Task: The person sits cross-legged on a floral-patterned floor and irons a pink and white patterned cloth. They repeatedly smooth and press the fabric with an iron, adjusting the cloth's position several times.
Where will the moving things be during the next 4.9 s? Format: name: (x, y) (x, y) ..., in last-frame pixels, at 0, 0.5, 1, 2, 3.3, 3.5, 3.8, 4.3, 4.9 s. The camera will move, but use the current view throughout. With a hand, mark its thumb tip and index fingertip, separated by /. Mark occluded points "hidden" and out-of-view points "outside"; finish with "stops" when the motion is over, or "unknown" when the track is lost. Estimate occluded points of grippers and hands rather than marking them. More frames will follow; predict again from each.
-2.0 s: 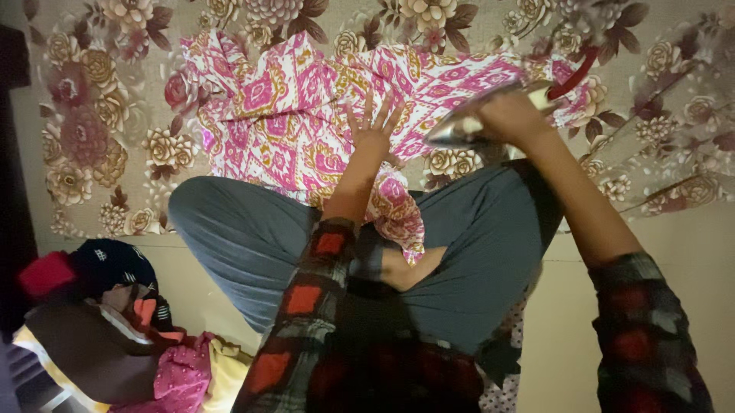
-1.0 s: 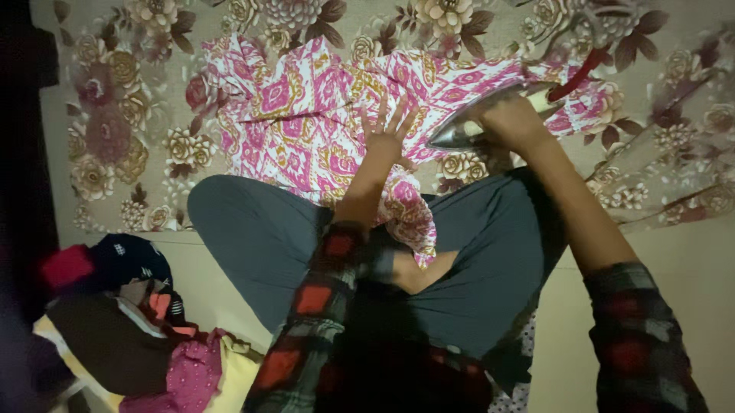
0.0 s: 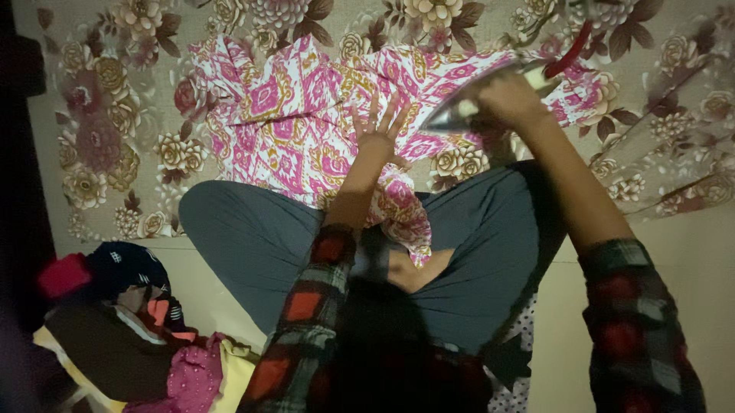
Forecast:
metal clothes iron with red cord: (485, 103) (497, 76) (576, 79) (585, 96) (488, 108) (494, 78) (492, 79) (484, 97) (457, 119)
right hand: (484, 109)/(479, 99) (490, 92)/(484, 79) (580, 78)/(568, 68) (574, 94)/(582, 69) (478, 114)/(465, 101) (483, 81)/(477, 61) (470, 92)/(472, 75) (481, 98)/(470, 89) (445, 130)/(429, 126)

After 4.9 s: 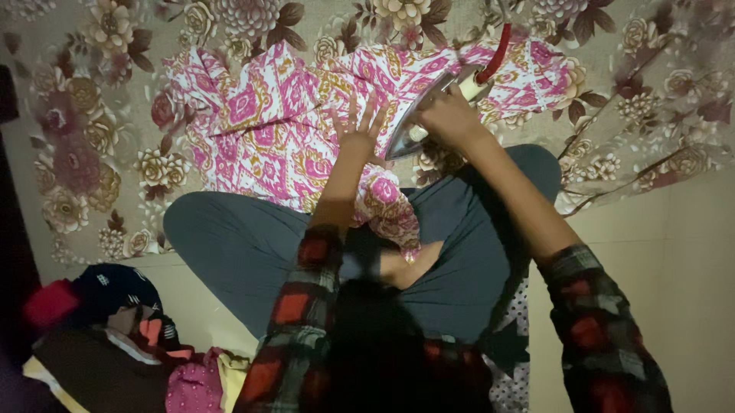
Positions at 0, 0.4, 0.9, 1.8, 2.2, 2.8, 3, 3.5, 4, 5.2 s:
metal clothes iron with red cord: (434, 115) (439, 92) (461, 83) (568, 105) (570, 107) (565, 103) (561, 103) (507, 110) (462, 77) (450, 113)
right hand: (423, 127)/(408, 124) (431, 101)/(421, 92) (452, 95)/(437, 89) (562, 88)/(595, 74) (561, 91)/(599, 64) (557, 90)/(590, 61) (556, 92)/(587, 67) (498, 104)/(503, 75) (450, 72)/(458, 47) (443, 118)/(430, 114)

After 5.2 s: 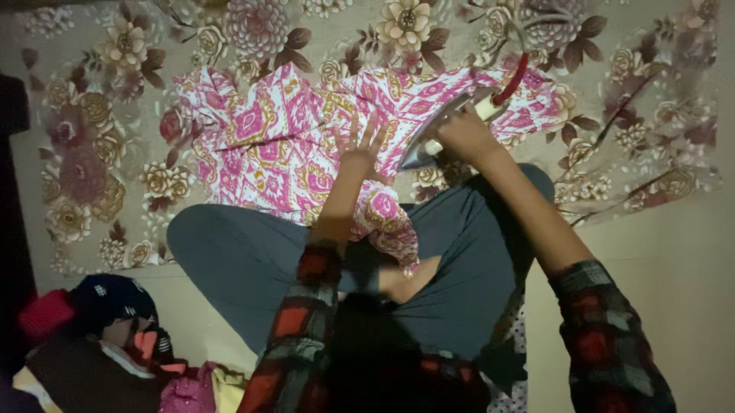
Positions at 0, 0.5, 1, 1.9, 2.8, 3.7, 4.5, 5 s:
metal clothes iron with red cord: (448, 131) (465, 85) (505, 97) (560, 117) (463, 128) (468, 106) (463, 107) (485, 104)
right hand: (441, 136)/(429, 131) (457, 82)/(448, 72) (489, 97)/(498, 79) (555, 102)/(594, 83) (449, 128)/(448, 109) (455, 99)/(471, 78) (454, 89)/(474, 73) (479, 86)/(502, 69)

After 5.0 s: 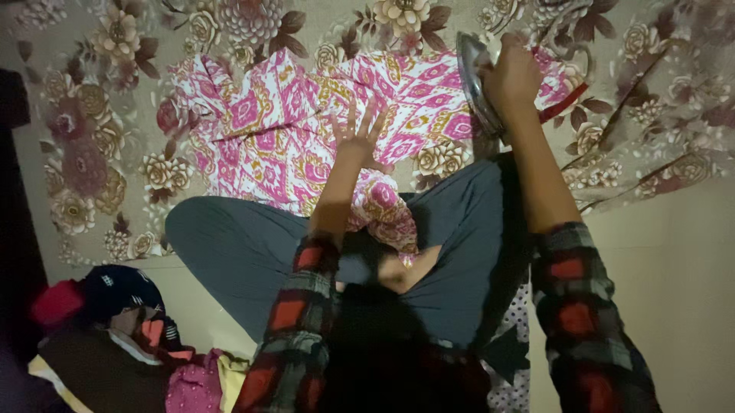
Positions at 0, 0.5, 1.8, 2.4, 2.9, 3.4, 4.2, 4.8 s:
metal clothes iron with red cord: (487, 87) (509, 84) (643, 77) (643, 77) (643, 77) hidden hidden hidden
pink and white patterned garment: (328, 131) (328, 131) (328, 131) (333, 132) (352, 141) (445, 234) (453, 174) (453, 178)
left hand: (387, 176)/(385, 106) (386, 176)/(384, 106) (386, 175)/(383, 108) (375, 217)/(362, 178) (363, 228)/(359, 208) (455, 395)/(485, 360) (234, 81)/(216, 72) (201, 103)/(193, 101)
right hand: (481, 67)/(505, 49) (505, 60)/(527, 40) (561, 67)/(597, 36) (423, 130)/(421, 118) (545, 9)/(559, 1) unknown

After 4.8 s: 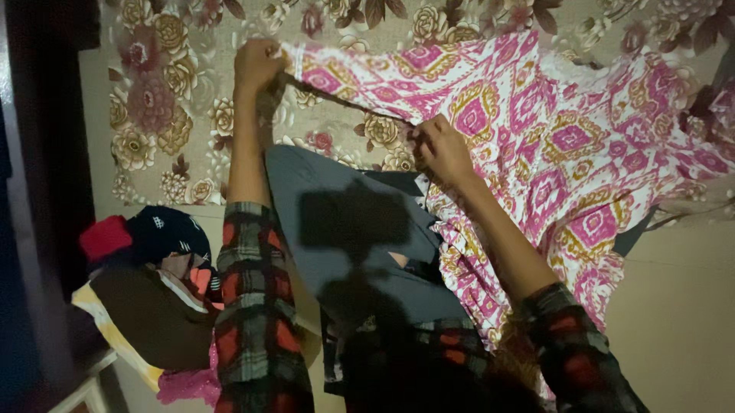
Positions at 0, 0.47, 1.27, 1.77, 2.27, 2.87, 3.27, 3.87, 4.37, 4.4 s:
pink and white patterned garment: (540, 172) (533, 171) (527, 163) (532, 166) (533, 167) (532, 168) (521, 166) (518, 166) (533, 159) (533, 159)
left hand: (287, 58)/(278, 54) (276, 38)/(269, 41) (292, 60)/(285, 49) (289, 46)/(278, 40) (272, 32)/(261, 41) (284, 41)/(290, 13) (291, 59)/(277, 12) (308, 75)/(277, 13) (300, 76)/(271, 11) (299, 76)/(270, 12)
right hand: (424, 145)/(419, 132) (448, 74)/(453, 60) (480, 35)/(492, 10) (422, 112)/(423, 88) (433, 99)/(431, 90) (435, 95)/(446, 37) (450, 54)/(468, 8) (492, 16)/(494, 3) (420, 92)/(434, 30) (420, 92)/(436, 26)

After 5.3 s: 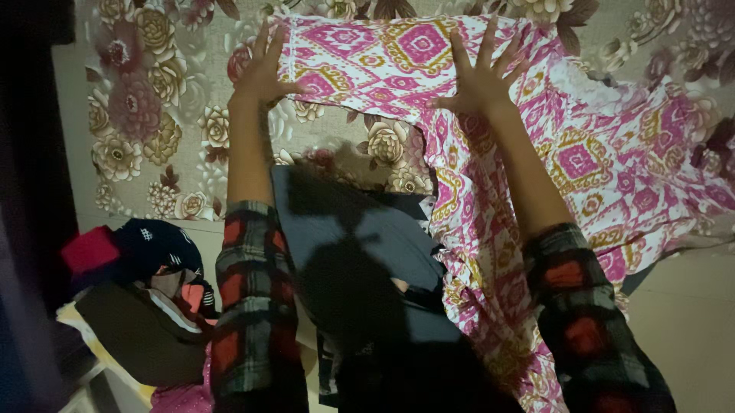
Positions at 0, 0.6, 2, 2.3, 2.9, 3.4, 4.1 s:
metal clothes iron with red cord: hidden hidden hidden hidden outside (715, 38) (385, 56)
left hand: (303, 94)/(278, 25) (289, 66)/(279, 43) (297, 96)/(269, 25) (296, 95)/(268, 24) (293, 94)/(265, 24) (295, 95)/(268, 23) (300, 97)/(270, 29)
right hand: (429, 109)/(454, 31) (433, 109)/(455, 30) (433, 107)/(454, 26) (488, 58)/(513, 13) (595, 141)/(617, 129) (648, 84)/(660, 75) (386, 48)/(380, 21)

